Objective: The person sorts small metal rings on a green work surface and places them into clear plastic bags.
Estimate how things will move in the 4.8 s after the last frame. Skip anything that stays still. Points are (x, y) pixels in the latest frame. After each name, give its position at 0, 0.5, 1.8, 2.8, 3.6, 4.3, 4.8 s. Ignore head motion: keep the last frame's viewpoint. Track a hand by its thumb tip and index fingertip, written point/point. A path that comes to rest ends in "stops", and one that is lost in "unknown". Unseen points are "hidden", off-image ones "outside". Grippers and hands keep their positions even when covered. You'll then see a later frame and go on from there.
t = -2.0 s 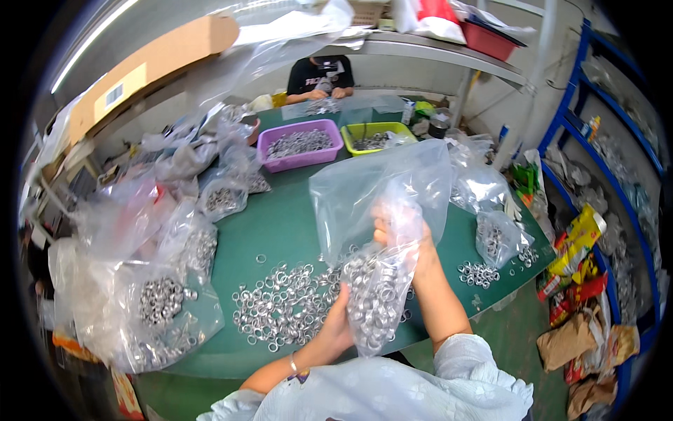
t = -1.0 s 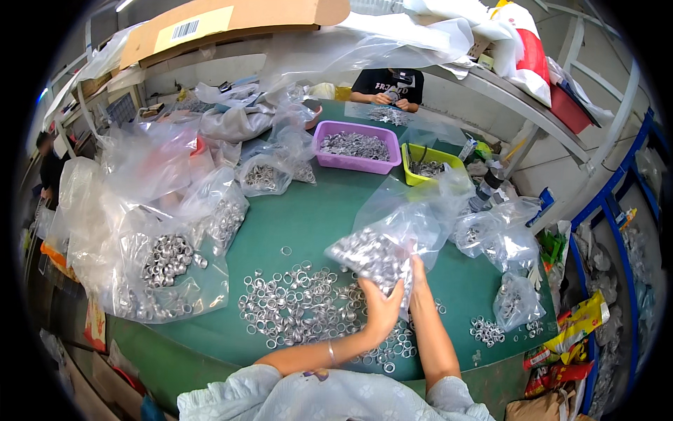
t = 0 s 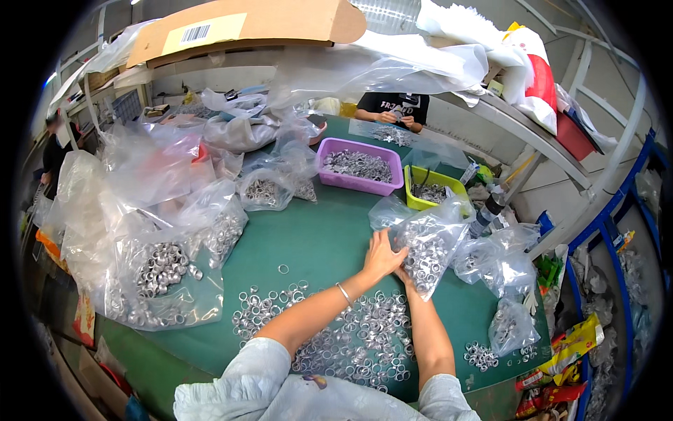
large clear bag of metal rings: (427, 244) (406, 241) (392, 218) (371, 232) (374, 219) (368, 230) (379, 234)
crumpled clear plastic bag: (153, 168) (153, 168) (153, 168) (151, 158) (137, 171) stops
left hand: (405, 249)/(387, 230) (401, 227)/(396, 230) (372, 210)/(370, 211) (144, 162)/(143, 159) (354, 217)/(354, 218) (336, 195)/(356, 205) (318, 219)/(313, 188)
right hand: (428, 246)/(414, 236) (391, 238)/(389, 228) (444, 152)/(446, 156) (408, 237)/(444, 211) (426, 205)/(416, 206) (430, 235)/(427, 235) (419, 240)/(413, 243)

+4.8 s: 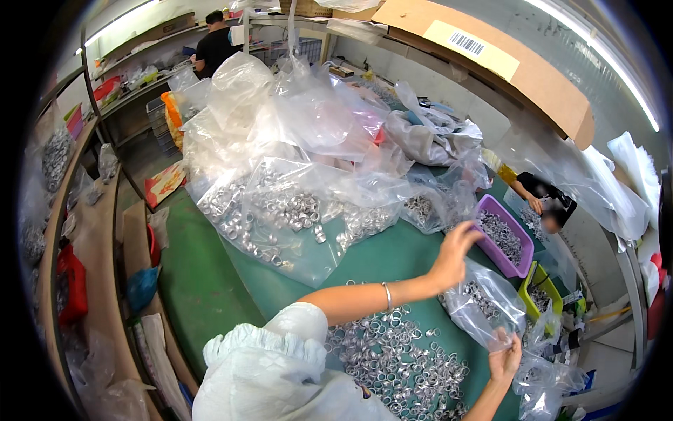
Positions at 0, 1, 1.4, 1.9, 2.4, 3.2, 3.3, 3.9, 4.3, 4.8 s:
large clear bag of metal rings: (484, 303) (475, 307) (472, 305) (474, 306) (473, 293) (534, 400) (535, 397) (512, 407) (529, 397) (516, 404)
crumpled clear plastic bag: (326, 114) (326, 114) (329, 118) (339, 116) (335, 129) stops
left hand: (454, 263)/(469, 235) (454, 223)/(457, 210) (340, 152)/(338, 148) (336, 122)/(334, 112) (477, 274)/(469, 278) (550, 354)/(546, 363) (550, 356)/(545, 366) (503, 395)/(499, 386) (545, 378)/(544, 373) (479, 370)/(495, 363)
right hand: (509, 329)/(504, 328) (496, 337)/(494, 333) (496, 337)/(493, 332) (499, 336)/(496, 331) (492, 319)/(489, 314) outside/(543, 420) outside (506, 409)/(513, 413) (538, 417)/outside outside/(486, 419)

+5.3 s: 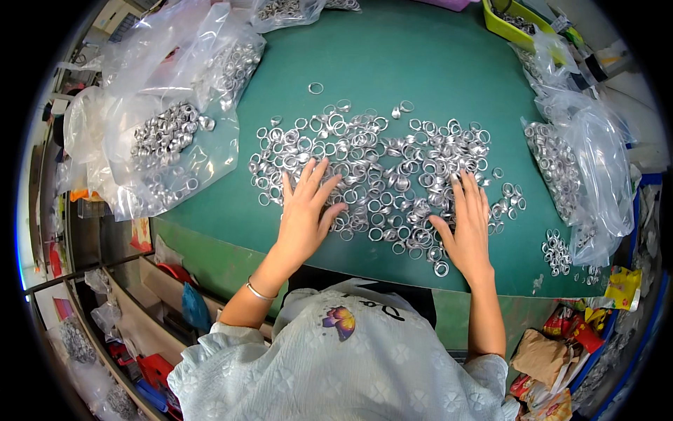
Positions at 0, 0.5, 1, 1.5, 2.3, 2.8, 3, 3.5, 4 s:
left hand: (338, 206)/(339, 178) (361, 222)/(365, 203) (384, 226)/(390, 209) (358, 195)/(363, 176) (352, 199)/(359, 174) (358, 204)/(366, 185) (355, 206)/(365, 189) (370, 227)/(382, 216) (340, 223)/(343, 205)
right hand: (435, 215)/(454, 183) (434, 215)/(438, 205) (459, 221)/(469, 214) (578, 98)/(581, 97) (531, 111)/(543, 97) (386, 221)/(400, 180) (393, 242)/(396, 214) (429, 167)/(432, 155) (417, 175)/(415, 163)

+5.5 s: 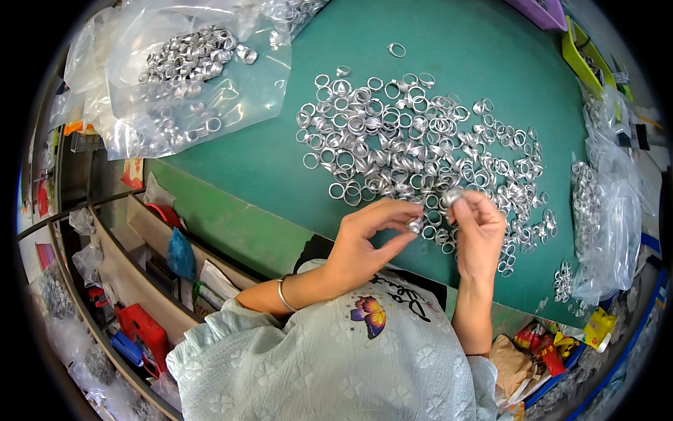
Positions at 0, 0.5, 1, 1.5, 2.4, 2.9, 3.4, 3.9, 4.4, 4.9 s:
smaller clear bag of metal rings: (297, 11) (297, 11) (297, 11) (297, 11) (297, 11) (297, 11) (297, 11) outside stops
silver metal ring: (415, 224) (415, 235) (388, 227) (382, 228) (369, 231) hidden hidden hidden hidden hidden
silver metal ring: (452, 197) (431, 236) hidden hidden hidden hidden hidden hidden hidden hidden
silver metal ring: hidden hidden hidden (426, 184) (399, 228) hidden hidden hidden hidden hidden
left hand: (408, 238)/(419, 212) (414, 249)/(427, 223) (396, 239)/(401, 231) (380, 218)/(392, 212) (404, 248)/(409, 219) (371, 204)/(379, 186) (285, 24)/outside (275, 27)/(284, 14) (301, 7)/outside (369, 117)/(369, 88)
right hand: (453, 204)/(453, 195) (433, 235)/(423, 230) (446, 207)/(457, 178) (432, 196)/(439, 192) (419, 228)/(414, 216) (452, 206)/(432, 197) (417, 117)/(411, 103) outside (411, 11)/(405, 4) (395, 96)/(399, 90)

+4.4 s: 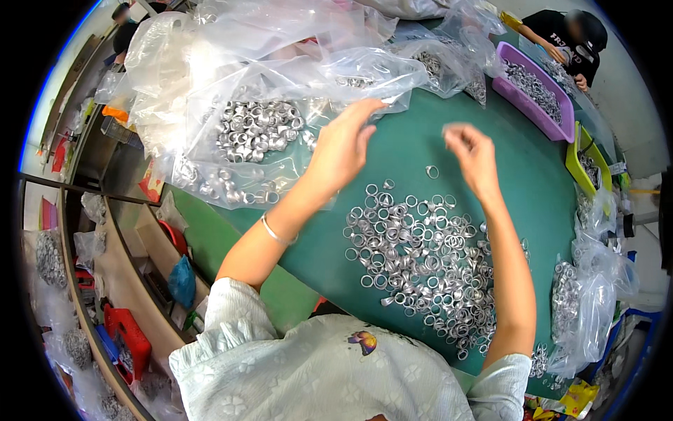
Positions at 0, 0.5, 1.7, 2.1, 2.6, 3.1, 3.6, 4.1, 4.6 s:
small bunch of silver rings: hidden (426, 197) hidden (357, 251) (363, 253) (358, 258) hidden hidden hidden
left hand: (371, 127)/(383, 107) (404, 234)/(407, 210) (372, 244)/(381, 243) (381, 251)/(382, 225) (383, 253)/(388, 242) (377, 249)/(390, 250) (369, 247)/(383, 259) (373, 253)/(386, 249) (366, 255)/(377, 251)
right hand: (449, 141)/(446, 132) (423, 214)/(426, 209) (400, 209)/(402, 207) (394, 234)/(393, 232) (404, 241)/(403, 234) (393, 193)/(396, 190) (397, 203)/(400, 198) (392, 203)/(391, 201) (398, 200)/(396, 191)

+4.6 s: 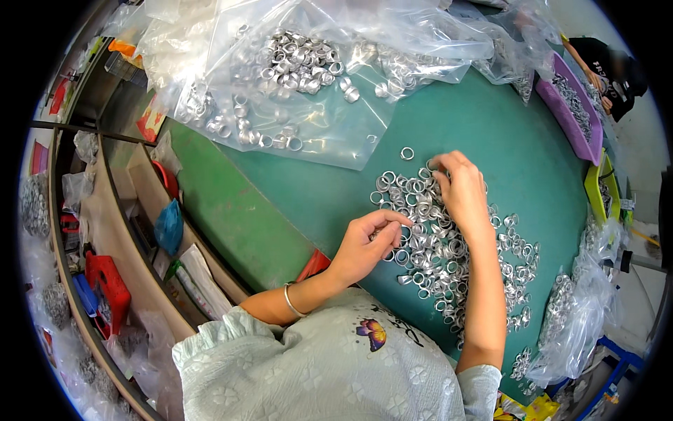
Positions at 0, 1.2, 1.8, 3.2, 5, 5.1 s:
left hand: (397, 226)/(410, 224) (424, 287)/(431, 284) (470, 350)/(491, 332) (473, 330)/(468, 337) (472, 333)/(469, 342) (475, 334)/(478, 334)
right hand: (438, 174)/(437, 164) (504, 336)/(505, 337) (486, 336)/(482, 335) (496, 317)/(508, 314) (501, 326)/(504, 323) (507, 325)/(505, 324)

